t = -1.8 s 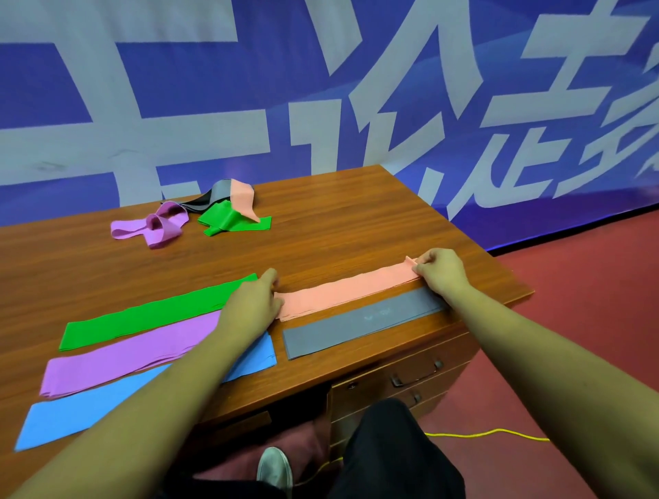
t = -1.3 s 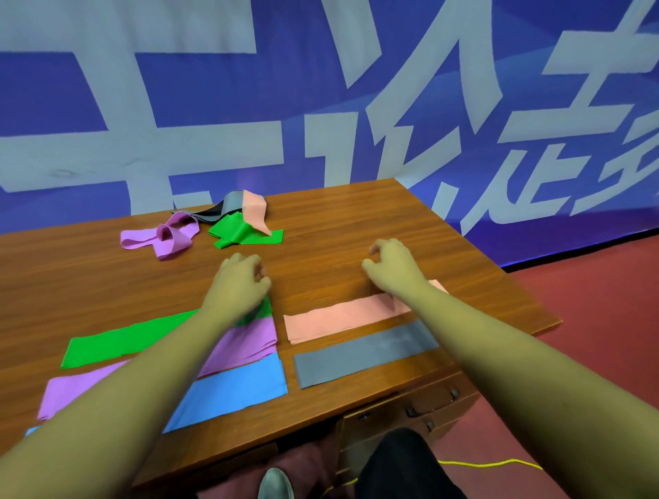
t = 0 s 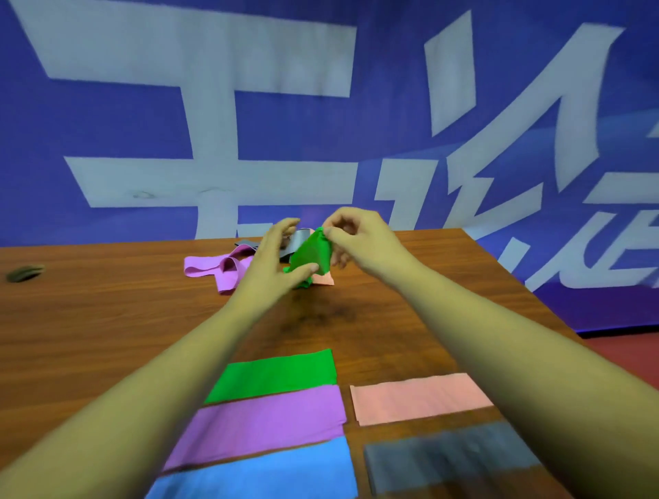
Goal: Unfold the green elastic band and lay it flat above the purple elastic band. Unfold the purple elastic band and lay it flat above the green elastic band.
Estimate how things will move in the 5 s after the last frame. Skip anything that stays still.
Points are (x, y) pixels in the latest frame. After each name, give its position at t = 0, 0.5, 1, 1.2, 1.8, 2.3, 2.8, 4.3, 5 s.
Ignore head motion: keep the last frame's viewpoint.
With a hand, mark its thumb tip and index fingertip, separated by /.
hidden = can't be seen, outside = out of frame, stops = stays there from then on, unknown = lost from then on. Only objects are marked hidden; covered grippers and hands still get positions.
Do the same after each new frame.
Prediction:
green elastic band: (312, 254) (321, 328) (398, 333) (371, 412) (355, 338) (261, 339) (227, 374) (237, 381) (237, 381)
purple elastic band: (223, 268) (223, 268) (223, 268) (223, 268) (223, 268) (223, 268) (223, 268) (224, 269) (210, 247)
left hand: (317, 268)/(303, 230) (335, 249)/(332, 249) (382, 286)/(393, 263) (370, 284)/(387, 276) (324, 432)/(328, 406) (157, 364)/(154, 363) (126, 383)/(117, 388) (228, 296)/(225, 279) (178, 218)/(180, 228)
right hand: (328, 232)/(328, 238) (372, 206)/(376, 211) (381, 213)/(386, 222) (378, 225)/(373, 224) (449, 180)/(450, 189) (381, 282)/(384, 285) (324, 337)/(323, 343) (245, 284)/(232, 259) (212, 219)/(218, 219)

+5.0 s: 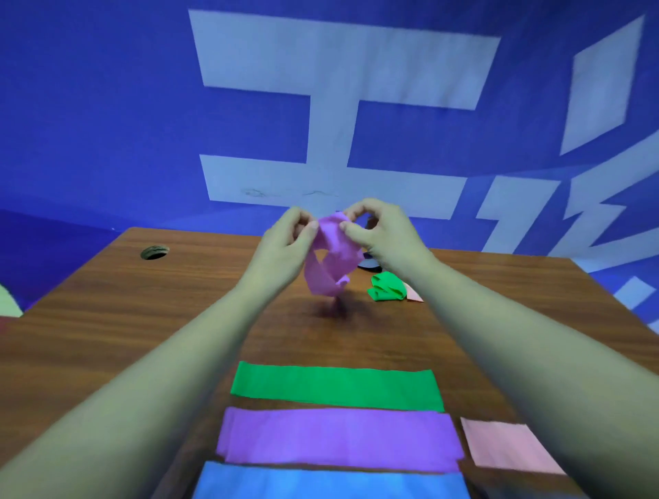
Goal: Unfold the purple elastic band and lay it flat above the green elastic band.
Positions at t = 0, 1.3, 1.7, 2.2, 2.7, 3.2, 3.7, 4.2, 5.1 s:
purple elastic band: (332, 252) (379, 341) (451, 350) (398, 368) (418, 360) (389, 378) (345, 412) (338, 436) (354, 434)
left hand: (314, 222)/(313, 231) (406, 222)/(421, 187) (397, 229)/(404, 217) (426, 253)/(436, 236) (444, 346)/(445, 345) (333, 451)/(322, 428) (237, 417)/(241, 399) (235, 433)/(221, 423) (364, 314)/(367, 313)
right hand: (344, 226)/(348, 227) (457, 254)/(438, 264) (466, 228)/(459, 237) (456, 207)/(447, 220) (471, 208)/(470, 217) (503, 288)/(503, 295) (465, 394)/(465, 404) (446, 424)/(451, 440) (436, 335)/(438, 323)

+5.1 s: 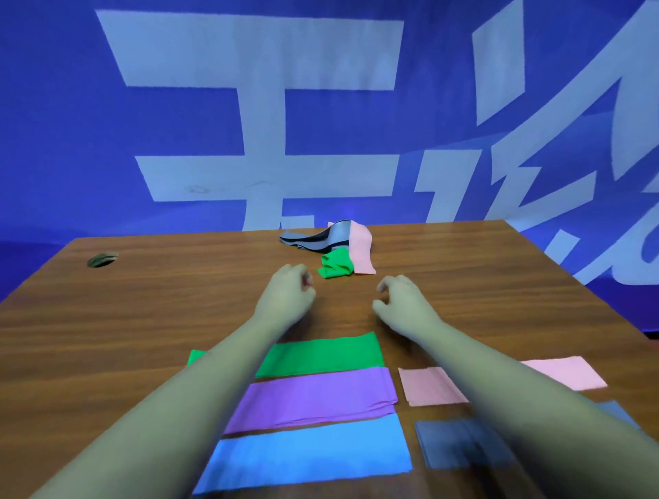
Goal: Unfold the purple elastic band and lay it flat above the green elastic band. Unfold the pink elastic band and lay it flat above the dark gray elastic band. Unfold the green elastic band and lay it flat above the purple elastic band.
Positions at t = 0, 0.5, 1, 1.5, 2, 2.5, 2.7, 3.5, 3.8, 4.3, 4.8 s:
pink elastic band: (360, 245) (362, 238) (380, 204) (370, 313) (432, 350) (530, 401) (567, 428) (584, 427) (580, 429) (518, 447) (518, 447)
left hand: (307, 290)/(310, 288) (334, 278)/(337, 268) (353, 227)/(330, 198) (376, 213)/(376, 209) (380, 326)/(378, 317) (362, 358)/(370, 363) (390, 367)/(393, 369) (413, 376)/(421, 363) (415, 372)/(416, 367) (336, 293)/(330, 284) (329, 274)/(327, 267)
right hand: (375, 300)/(378, 290) (364, 268)/(364, 265) (373, 188)/(377, 199) (393, 166)/(398, 180) (435, 157)/(441, 167) (554, 266)/(553, 278) (580, 312)/(586, 323) (577, 352)/(588, 365) (589, 365)/(595, 365) (417, 299)/(424, 285) (348, 268)/(355, 261)

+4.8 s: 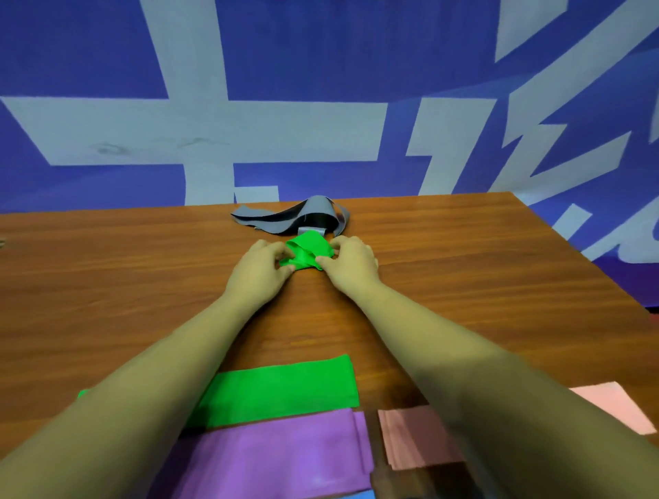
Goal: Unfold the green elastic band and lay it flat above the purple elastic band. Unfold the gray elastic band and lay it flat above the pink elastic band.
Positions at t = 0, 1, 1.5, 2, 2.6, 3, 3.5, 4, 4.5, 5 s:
green elastic band: (309, 250) (317, 298) (311, 381) (246, 365) (217, 383) (210, 403) (215, 404) (222, 403) stops
gray elastic band: (307, 212) (307, 212) (307, 212) (307, 212) (307, 212) (307, 212) (307, 212) (307, 212) (300, 212) (257, 244)
gray elastic band: hidden hidden hidden hidden hidden hidden hidden hidden (308, 233) (283, 272)
left hand: (293, 267)/(291, 257) (124, 230)/(132, 211) (111, 338)/(128, 308) (7, 294)/(24, 305) (29, 389)/(30, 385) (68, 403)/(56, 412) (61, 424)/(68, 399) (173, 338)/(173, 321) (247, 310)/(234, 285) (250, 284)/(237, 246)
right hand: (318, 258)/(328, 247) (367, 297)/(369, 290) (431, 390)/(392, 365) (396, 358)/(387, 342) (373, 348)/(375, 351) (346, 362)/(356, 374) (342, 369)/(349, 367) (330, 304)/(337, 290) (323, 224)/(333, 206) (299, 258)/(288, 258)

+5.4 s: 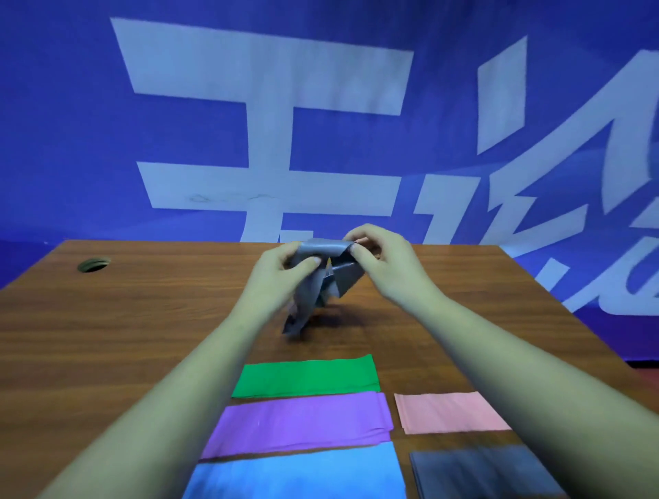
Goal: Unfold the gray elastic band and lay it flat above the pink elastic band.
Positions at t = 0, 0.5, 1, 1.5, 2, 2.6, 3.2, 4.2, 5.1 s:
gray elastic band: (321, 262) (317, 297) (333, 322) (345, 345) (334, 360) (391, 354) (505, 424) (512, 465) (466, 474)
gray elastic band: (329, 288) (336, 318) stops
left hand: (319, 262)/(322, 257) (323, 215)/(340, 206) (297, 225)/(303, 227) (332, 225)/(343, 229) (329, 268)/(343, 263) (353, 408)/(359, 404) (404, 417)/(413, 400) outside/(443, 452) (291, 332)/(292, 326)
right hand: (353, 248)/(345, 248) (355, 265)/(351, 260) (372, 208)/(373, 219) (362, 225)/(378, 230) (340, 224)/(342, 226) (483, 236)/(484, 244) (619, 393)/(632, 406) (612, 450)/(613, 447) (390, 341)/(392, 321)

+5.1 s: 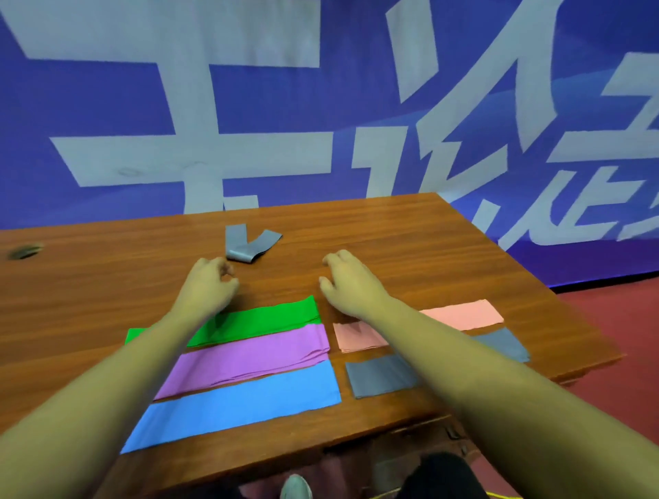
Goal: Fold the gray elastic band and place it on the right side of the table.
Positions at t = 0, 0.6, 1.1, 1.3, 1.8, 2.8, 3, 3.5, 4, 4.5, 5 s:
gray elastic band: (247, 248) (237, 239) (210, 211) (203, 257) (325, 439) (447, 385) (453, 386) (451, 382) (431, 392) (424, 398) (418, 397)
left hand: (233, 284)/(233, 279) (241, 253)/(236, 255) (232, 203)/(240, 197) (237, 236)/(252, 234) (307, 361)/(306, 371) (348, 367)/(355, 357) (361, 366)/(367, 359) (366, 368)/(362, 361) (374, 396)/(368, 359) (359, 399)/(359, 366) (362, 399)/(361, 357)
right hand: (322, 277)/(326, 262) (252, 257)/(248, 245) (246, 213)/(248, 197) (262, 235)/(254, 223) (340, 327)/(350, 335) (487, 323)/(491, 306) (499, 331)/(506, 315) (501, 326)/(509, 315) (416, 376)/(410, 344) (418, 387)/(406, 356) (427, 386)/(414, 358)

